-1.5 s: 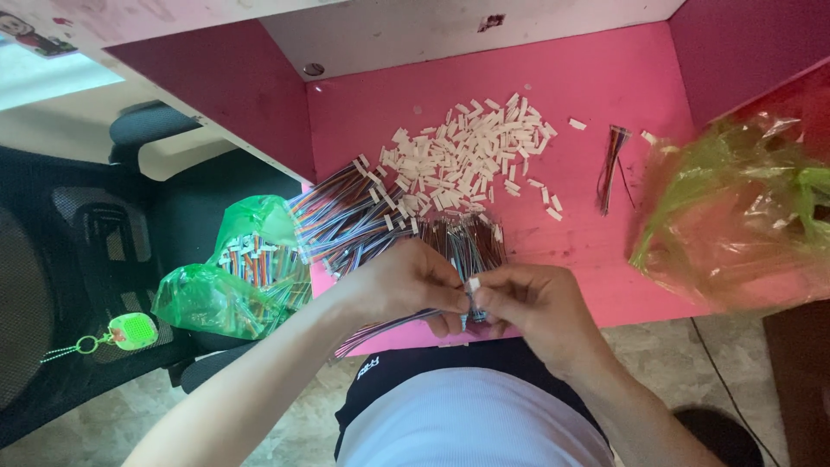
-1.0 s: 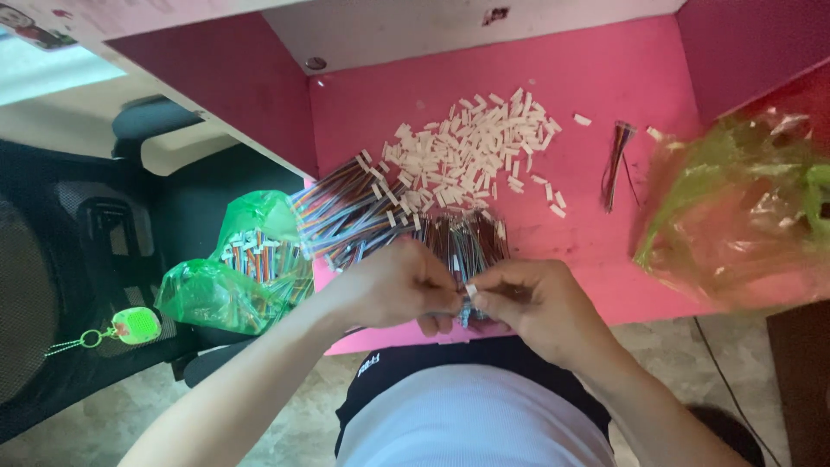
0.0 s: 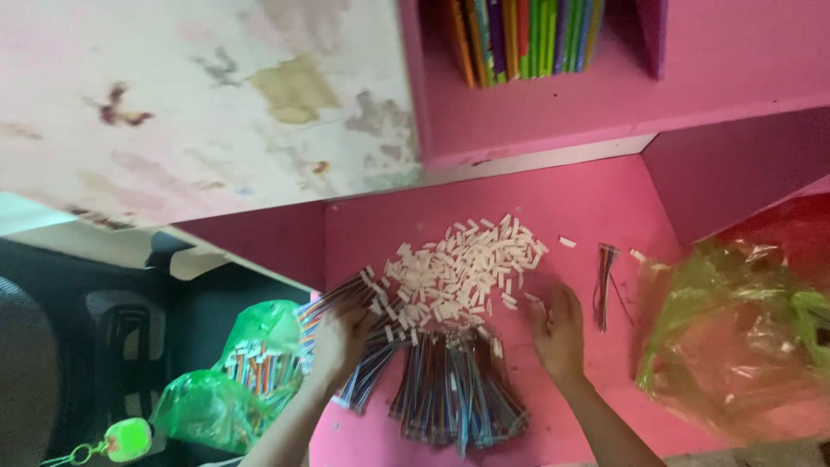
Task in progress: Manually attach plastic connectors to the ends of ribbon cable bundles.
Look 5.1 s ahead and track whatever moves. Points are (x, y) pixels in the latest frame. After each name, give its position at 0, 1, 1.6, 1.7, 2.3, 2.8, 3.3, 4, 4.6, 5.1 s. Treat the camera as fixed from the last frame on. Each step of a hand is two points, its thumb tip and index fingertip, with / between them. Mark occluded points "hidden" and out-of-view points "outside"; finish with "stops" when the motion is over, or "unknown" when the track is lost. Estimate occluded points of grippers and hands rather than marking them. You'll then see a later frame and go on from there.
multicolored ribbon cable: hidden hidden hidden hidden (417, 254) (419, 244) (411, 352) (400, 345) (393, 355) (380, 361)
handful of white plastic connectors: hidden (508, 165) (532, 174) (535, 170) (477, 289) (484, 306) (503, 310) (487, 320) (479, 332) (486, 333)
left hand: (373, 317)/(367, 314) (429, 354)/(413, 337) (442, 350)/(434, 333) (440, 345)/(431, 333) (405, 269)/(412, 253) (434, 296)/(449, 291) (450, 308)/(456, 311) (433, 301)/(446, 308) (429, 322)/(444, 322) (423, 338)/(431, 345)
right hand: (538, 302)/(550, 284) (498, 144)/(505, 152) (540, 155)/(529, 141) (540, 152)/(528, 139) (459, 247)/(438, 271) (445, 317)/(439, 317) (474, 264)/(486, 306) (457, 283)/(450, 293) (453, 301)/(441, 297) (451, 315)/(438, 310)

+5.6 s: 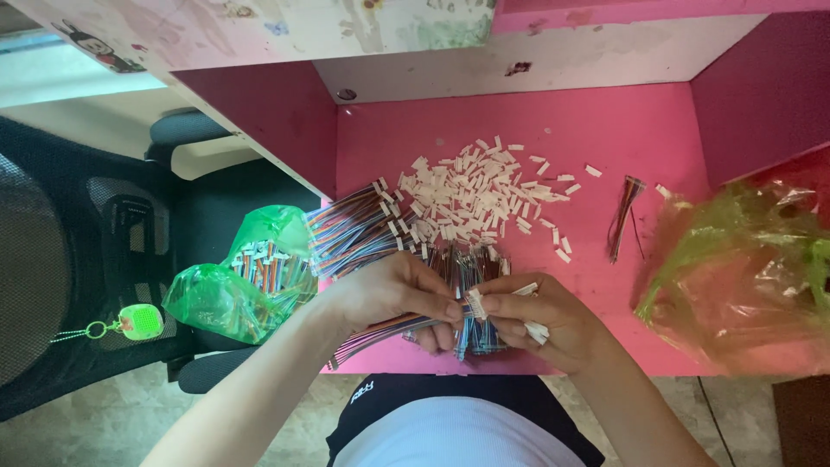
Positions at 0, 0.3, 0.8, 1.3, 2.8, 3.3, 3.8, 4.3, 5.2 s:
multicolored ribbon cable: (399, 326) (397, 326) (398, 325) (396, 324) (398, 328) (410, 306) (433, 303) (429, 301) (427, 299)
handful of white plastic connectors: (533, 324) (535, 325) (537, 320) (534, 319) (521, 320) (519, 315) (526, 319) (520, 316) (514, 321)
left hand: (454, 311)/(459, 324) (457, 312)/(460, 323) (462, 315)/(455, 327) (462, 316)/(457, 329) (468, 316)/(458, 331) (462, 313)/(453, 328) (457, 311)/(441, 309) (462, 313)/(443, 324) (458, 305)/(453, 320)
right hand: (494, 300)/(474, 296) (496, 303)/(477, 297) (492, 301)/(482, 297) (490, 304)/(480, 297) (482, 311)/(477, 304) (478, 308)/(474, 298) (491, 296)/(480, 291) (484, 294)/(476, 287) (481, 296)/(475, 291)

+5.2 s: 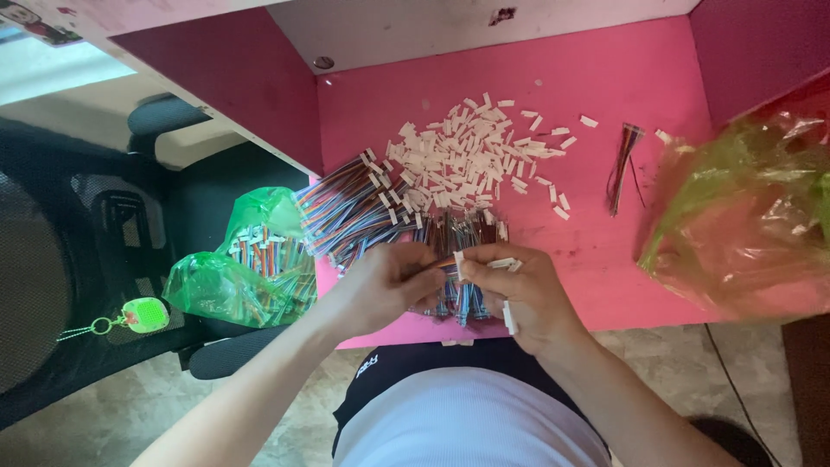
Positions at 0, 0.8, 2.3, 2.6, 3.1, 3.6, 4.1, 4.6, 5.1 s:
multicolored ribbon cable: hidden hidden (442, 305) (433, 307) (437, 300) (422, 290) (419, 297) (399, 299) (398, 297)
handful of white plastic connectors: (507, 288) (552, 258) (524, 272) (517, 282) (514, 276) (517, 269) (511, 282) (516, 293) (524, 293)
left hand: (446, 276)/(442, 291) (442, 281)/(440, 262) (475, 263)/(483, 269) (473, 269)/(480, 275) (472, 259)/(480, 269) (460, 247)/(473, 252) (462, 264)/(475, 268) (455, 279)/(460, 289) (457, 281)/(460, 290)
right hand: (471, 265)/(466, 260) (561, 219)/(536, 228) (506, 229)/(494, 258) (486, 237)/(483, 263) (489, 232)/(480, 251) (512, 232)/(478, 223) (490, 244)/(479, 242) (492, 262)/(474, 261) (499, 264)/(482, 259)

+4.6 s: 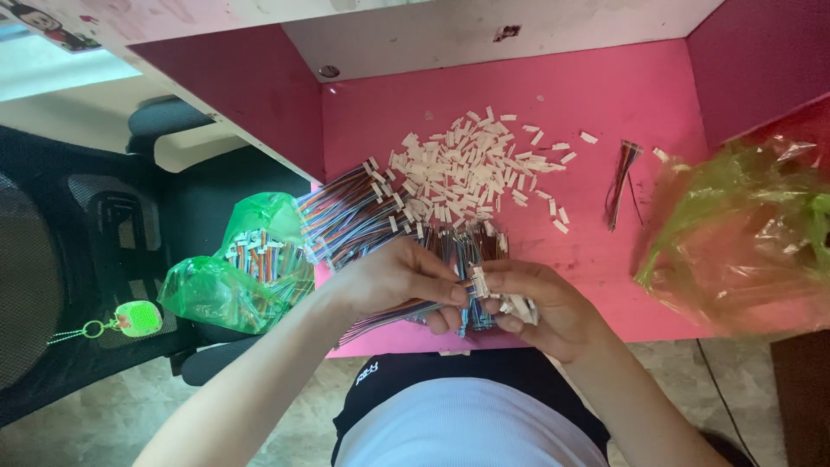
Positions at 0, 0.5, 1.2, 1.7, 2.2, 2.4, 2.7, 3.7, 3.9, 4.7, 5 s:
multicolored ribbon cable: (402, 311) (401, 310) (399, 307) (399, 302) (397, 303) (396, 304) (395, 303) (402, 293) (417, 283) (357, 238) hidden
handful of white plastic connectors: (517, 307) (525, 308) (530, 312) (527, 303) (525, 300) (517, 291) (517, 290) (512, 288) (520, 293) (552, 280) (536, 287)
left hand: (459, 293)/(463, 303) (461, 295)/(463, 304) (465, 295)/(461, 305) (463, 296)/(460, 305) (463, 297)/(457, 306) (466, 292)/(456, 303) (465, 289)/(465, 301) (463, 290)/(452, 308) (463, 285)/(455, 305) (422, 262)/(416, 234) (475, 329)/(459, 302)
right hand: (494, 276)/(476, 275) (501, 279)/(484, 274) (495, 281)/(482, 275) (493, 288)/(483, 280) (488, 286)/(482, 279) (478, 285)/(477, 280) (485, 284)/(480, 277) (472, 289)/(469, 278) (482, 280)/(478, 272) (545, 237)/(530, 247) (518, 255)/(504, 258)

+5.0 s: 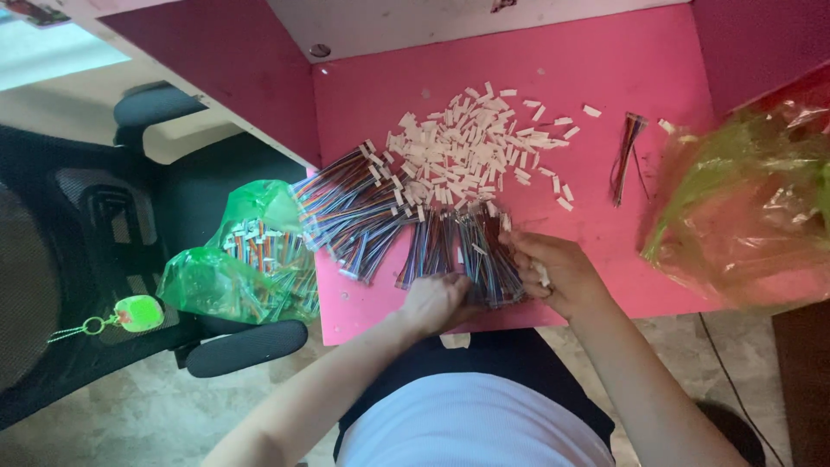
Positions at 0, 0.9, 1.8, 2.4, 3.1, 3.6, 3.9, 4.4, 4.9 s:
multicolored ribbon cable: hidden (445, 247) (456, 228) (441, 255) (440, 309) (428, 290) (427, 313) (424, 298) (413, 288)
handful of white plastic connectors: (541, 272) (504, 324) hidden hidden hidden (527, 270) (520, 280) (522, 284) (540, 283)
left hand: (478, 316)/(461, 289) (453, 296)/(462, 295) (453, 258)/(470, 258) (420, 190)/(443, 189) (481, 264)/(484, 275) (463, 244)/(476, 254) (474, 283)/(485, 289) (470, 260)/(482, 266) (478, 274)/(485, 280)
right hand: (522, 241)/(507, 244) (460, 292)/(462, 306) (462, 290)/(464, 298) (461, 319)/(471, 330) (490, 235)/(479, 253) (519, 224)/(484, 230) (500, 250)/(484, 243) (494, 249)/(477, 242) (513, 260)/(493, 258)

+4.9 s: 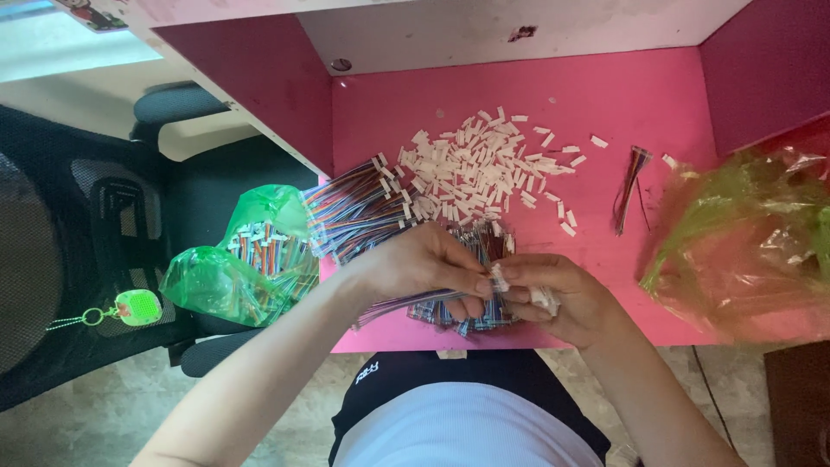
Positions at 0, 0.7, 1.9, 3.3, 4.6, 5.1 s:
multicolored ribbon cable: (421, 297) (419, 296) (415, 308) (432, 279) hidden hidden
handful of white plastic connectors: (543, 300) (546, 306) (529, 291) (537, 283) (545, 298) (519, 314)
left hand: (486, 287)/(491, 293) (483, 290)/(481, 301) (475, 294)/(470, 310) (477, 270)/(476, 288) (430, 307)/(441, 283) (440, 314)/(429, 315)
right hand: (518, 276)/(499, 273) (515, 277)/(493, 270) (491, 292)/(487, 283) (502, 277)/(497, 269) (532, 261)/(514, 260) (497, 280)/(483, 292)

